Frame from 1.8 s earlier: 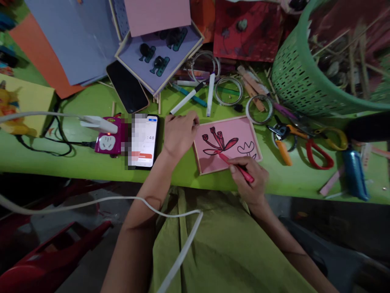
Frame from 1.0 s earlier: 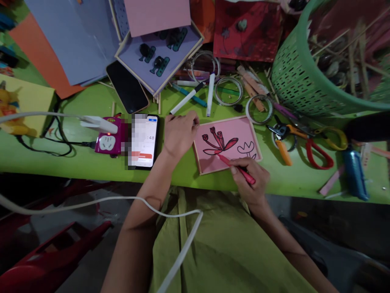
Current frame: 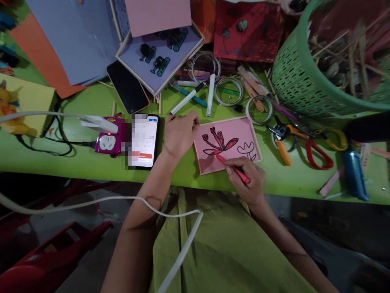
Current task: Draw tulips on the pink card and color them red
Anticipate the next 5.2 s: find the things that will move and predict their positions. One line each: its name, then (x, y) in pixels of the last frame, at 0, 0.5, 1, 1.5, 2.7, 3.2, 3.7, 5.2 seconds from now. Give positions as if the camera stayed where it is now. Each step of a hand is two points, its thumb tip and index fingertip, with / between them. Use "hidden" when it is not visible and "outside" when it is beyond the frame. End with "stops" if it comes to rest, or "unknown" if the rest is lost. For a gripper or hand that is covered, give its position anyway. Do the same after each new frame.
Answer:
red marker pen: (233, 168) (232, 168) (232, 168) (230, 168) (228, 167) (224, 168) (224, 168) (231, 166)
right hand: (229, 168)/(224, 168) (228, 168)/(223, 168) (227, 168)/(223, 168) (225, 168)/(221, 167) (223, 168)/(218, 167) (220, 169)/(215, 167) (220, 170)/(214, 167) (225, 167)/(221, 165)

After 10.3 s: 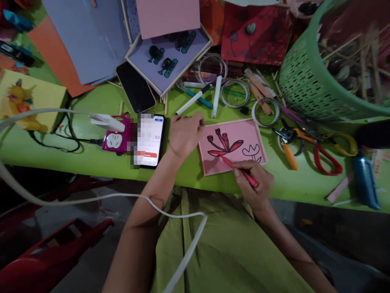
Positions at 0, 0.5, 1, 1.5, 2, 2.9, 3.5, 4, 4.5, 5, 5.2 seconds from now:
red marker pen: (240, 170) (240, 170) (238, 171) (238, 171) (239, 171) (238, 170) (234, 170) stops
right hand: (236, 170)/(231, 171) (236, 170)/(232, 170) (233, 171)/(229, 171) (234, 171)/(229, 171) (234, 171)/(230, 171) (233, 170)/(229, 170) (229, 171)/(225, 170) stops

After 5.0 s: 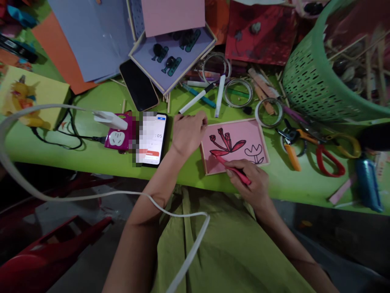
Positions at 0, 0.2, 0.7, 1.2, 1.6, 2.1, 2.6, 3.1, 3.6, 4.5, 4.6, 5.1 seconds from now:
right hand: (229, 171)/(224, 169) (230, 170)/(225, 169) (231, 172)/(226, 170) (232, 171)/(227, 170) (234, 171)/(230, 171) (235, 171)/(231, 171) (230, 174)/(228, 172) (232, 172)/(228, 171) (231, 171)/(227, 170) (234, 170)/(230, 170) stops

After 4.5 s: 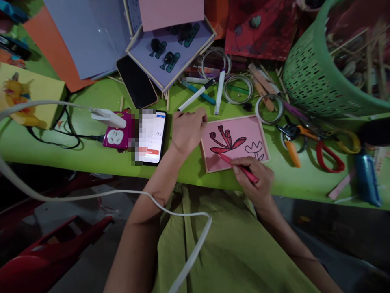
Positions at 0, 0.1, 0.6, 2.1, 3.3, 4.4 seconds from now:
right hand: (235, 168)/(230, 167) (235, 168)/(231, 168) (236, 168)/(232, 168) (233, 165)/(229, 164) (239, 165)/(235, 165) (241, 165)/(237, 164)

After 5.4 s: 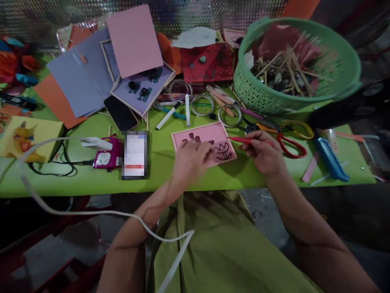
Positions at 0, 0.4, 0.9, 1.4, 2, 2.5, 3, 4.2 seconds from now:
left hand: (213, 151)/(211, 154) (244, 188)/(239, 189) (226, 177)/(227, 173) (231, 182)/(239, 179) (229, 183)/(239, 177) stops
right hand: (248, 142)/(248, 140) (245, 144)/(243, 141) (237, 148)/(236, 144) (234, 149)/(236, 142) (235, 143)/(238, 140) (235, 140)/(240, 141) (232, 139)/(237, 140) (231, 142)/(235, 144)

